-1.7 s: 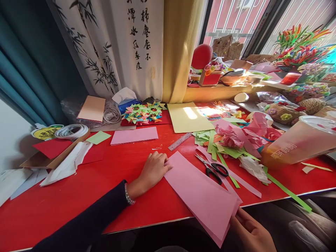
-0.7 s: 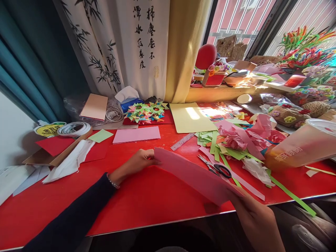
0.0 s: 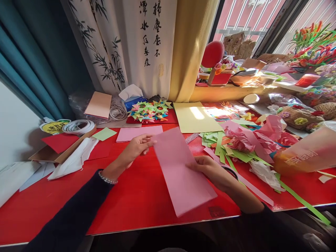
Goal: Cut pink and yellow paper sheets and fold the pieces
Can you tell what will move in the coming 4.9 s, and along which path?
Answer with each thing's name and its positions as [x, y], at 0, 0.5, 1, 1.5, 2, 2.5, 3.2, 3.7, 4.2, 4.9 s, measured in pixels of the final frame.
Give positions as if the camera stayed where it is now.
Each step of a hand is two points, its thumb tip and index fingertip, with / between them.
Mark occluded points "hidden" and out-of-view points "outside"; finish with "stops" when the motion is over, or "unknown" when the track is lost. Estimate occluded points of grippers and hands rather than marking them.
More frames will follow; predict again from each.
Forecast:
pink paper sheet: [181, 170] [182, 146] [182, 139] [174, 149] [172, 147] [170, 145] [162, 131] [161, 130] [160, 130] [161, 133]
black-handled scissors: [229, 170] [229, 170] [229, 170] [223, 171] [220, 171] [224, 171] [195, 191] [194, 188] [194, 184] [192, 181]
left hand: [159, 144]/[160, 141] [171, 157]/[169, 159] [171, 158]/[171, 157] [174, 160]/[175, 160] [172, 159]/[172, 160] [170, 156]/[171, 157] [163, 147]/[164, 146] [163, 148]/[165, 147] [164, 149]/[165, 147] [166, 151]/[167, 151]
right hand: [187, 165]/[183, 169] [190, 147]/[184, 147] [191, 149]/[184, 149] [195, 153]/[189, 149] [224, 177]/[224, 171] [221, 180]/[216, 164] [192, 203]/[180, 187] [187, 196]/[180, 186] [182, 187]/[182, 187] [180, 184]/[183, 188]

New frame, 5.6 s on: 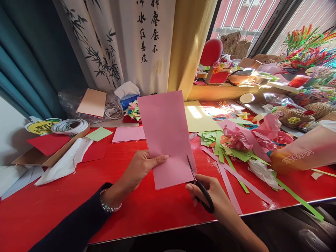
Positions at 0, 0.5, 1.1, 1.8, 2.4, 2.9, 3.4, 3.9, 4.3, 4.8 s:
pink paper sheet: [167, 140] [169, 142] [168, 144] [170, 147] [173, 150] [176, 153] [177, 154] [179, 156] [180, 159] [180, 161]
black-handled scissors: [196, 181] [197, 180] [196, 176] [197, 173] [198, 170] [199, 169] [200, 168] [201, 167] stops
left hand: [170, 156]/[171, 156] [171, 158]/[172, 160] [172, 160]/[174, 158] [174, 163]/[177, 163] [176, 165]/[178, 167] [177, 168]/[178, 170] [179, 169]/[181, 171] [181, 171]/[183, 170] [182, 173]/[185, 172] [183, 175]/[184, 177]
right hand: [182, 186]/[194, 194] [182, 183]/[195, 192] [184, 179]/[195, 187] [182, 174]/[196, 183] [183, 173]/[198, 180] [186, 172]/[193, 179] [185, 170]/[197, 179] [186, 168]/[192, 172] [187, 168]/[190, 172] [189, 165]/[198, 172]

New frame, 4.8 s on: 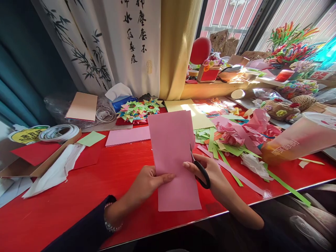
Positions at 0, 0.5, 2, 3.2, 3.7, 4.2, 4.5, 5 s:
pink paper sheet: [174, 161] [176, 164] [180, 170] [181, 176] [166, 167] [150, 162] [152, 173] [156, 172]
black-handled scissors: [196, 163] [197, 162] [202, 158] [204, 144] [206, 146] [183, 174] [180, 178] [180, 178]
left hand: [178, 175]/[179, 177] [179, 178]/[180, 182] [183, 183]/[181, 193] [182, 186]/[182, 191] [169, 179]/[171, 175] [134, 151]/[145, 145] [135, 148]/[142, 141] [137, 142]/[141, 133]
right hand: [182, 164]/[192, 170] [183, 163]/[192, 169] [188, 153]/[189, 157] [198, 141]/[201, 153] [203, 155]/[207, 135] [192, 178]/[181, 166] [190, 190]/[178, 167] [165, 173]/[168, 181]

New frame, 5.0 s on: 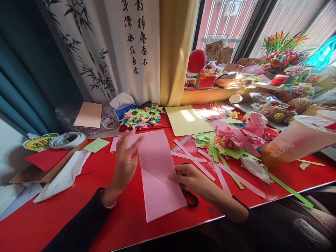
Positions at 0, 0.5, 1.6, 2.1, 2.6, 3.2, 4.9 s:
pink paper sheet: [158, 175] [160, 179] [137, 140] [136, 136] [135, 132] [134, 133] [127, 141]
pink paper sheet: [115, 144] [115, 144] [115, 144] [122, 139] [129, 134] [131, 135] [126, 143]
thin pink paper offcuts: [189, 156] [189, 156] [189, 156] [189, 156] [189, 156] [189, 156] [178, 158]
right hand: [167, 176]/[170, 183] [173, 175]/[171, 176] [153, 127]/[154, 127] unknown

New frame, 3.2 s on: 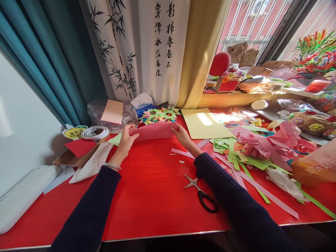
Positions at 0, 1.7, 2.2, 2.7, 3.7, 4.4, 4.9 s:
pink paper sheet: [154, 131] [146, 138] stops
pink paper sheet: [154, 132] [147, 140] stops
thin pink paper offcuts: [185, 153] [204, 159] [215, 162] [240, 152] hidden hidden hidden
long pink paper strip: [263, 191] [263, 191] [263, 191] [263, 191] hidden [251, 173] [259, 170]
left hand: [138, 134]/[136, 125] [134, 138]/[132, 137] unknown
right hand: [170, 127]/[171, 125] [195, 152]/[196, 147] [213, 148]/[212, 152] [252, 160]/[248, 159] unknown

